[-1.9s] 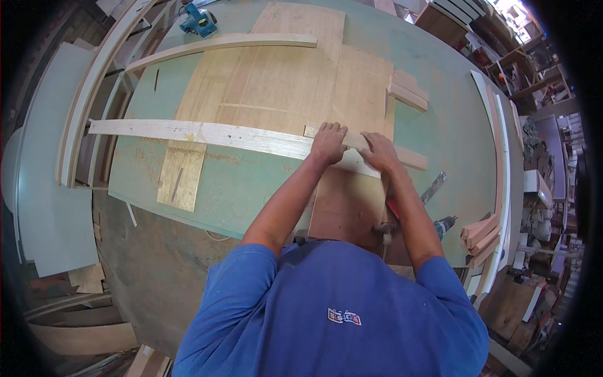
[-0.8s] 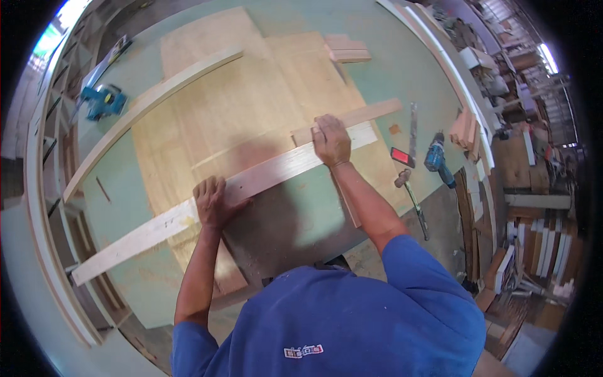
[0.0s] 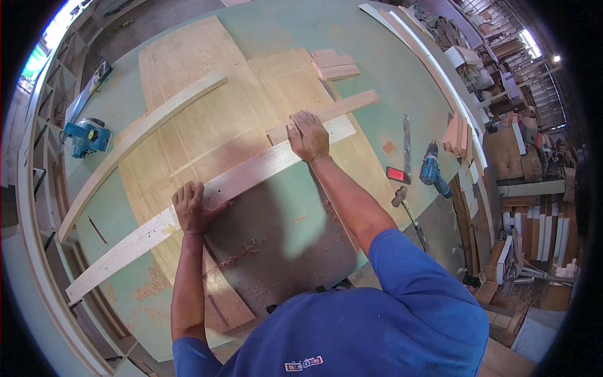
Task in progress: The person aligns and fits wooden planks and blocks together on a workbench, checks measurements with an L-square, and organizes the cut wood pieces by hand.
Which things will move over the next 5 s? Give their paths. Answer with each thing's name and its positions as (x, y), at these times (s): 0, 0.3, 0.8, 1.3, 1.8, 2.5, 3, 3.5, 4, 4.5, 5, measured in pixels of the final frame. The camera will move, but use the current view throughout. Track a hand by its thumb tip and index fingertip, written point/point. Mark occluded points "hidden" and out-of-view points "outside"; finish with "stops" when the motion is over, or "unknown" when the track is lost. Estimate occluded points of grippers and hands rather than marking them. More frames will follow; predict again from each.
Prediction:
long pale wooden plank: (231, 184) (229, 181) (227, 177) (225, 171) (222, 167) (219, 160) (216, 155) (213, 161) (239, 208) (234, 203) (226, 199)
short wooden block: (295, 126) (291, 125) (289, 120) (287, 115) (284, 112) (281, 106) (287, 99) (291, 103) (307, 153) (326, 128) (446, 139)
short wooden block: (351, 103) (349, 100) (349, 96) (347, 92) (345, 90) (344, 84) stops
left hand: (228, 203)/(201, 188) (226, 201)/(198, 185) (222, 196)/(196, 178) (219, 191)/(193, 173) (218, 188)/(192, 170) (213, 182)/(188, 163) (211, 176)/(187, 160) (215, 178)/(188, 164) (238, 229)/(211, 214) (229, 229)/(197, 216) (234, 224)/(201, 218)
right hand: (290, 127)/(293, 117) (288, 124)/(290, 114) (285, 120)/(288, 110) (283, 115)/(286, 105) (281, 112)/(284, 103) (278, 106)/(280, 97) (274, 103)/(278, 94) (274, 107)/(277, 98) (299, 161)/(302, 142) (334, 139)/(333, 129) (442, 133)/(437, 137)

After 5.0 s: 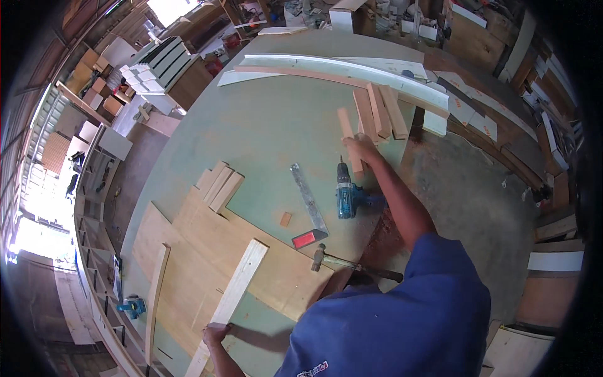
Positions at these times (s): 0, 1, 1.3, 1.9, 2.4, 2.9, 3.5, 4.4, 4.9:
short wooden block: (351, 140) (332, 121) (332, 121) (327, 116) (308, 109) stops
short reddish wooden block: (379, 110) (376, 104) (362, 110) (374, 111) (374, 111) (373, 107) (389, 106) (316, 110) (320, 109)
right hand: (341, 139)/(348, 141) (367, 123)/(374, 116) (364, 133)/(369, 123) (330, 136)/(338, 123) (327, 117)/(336, 109) (374, 117)/(380, 106) (391, 124)/(401, 112) (323, 110)/(339, 104) (382, 125)/(397, 122)

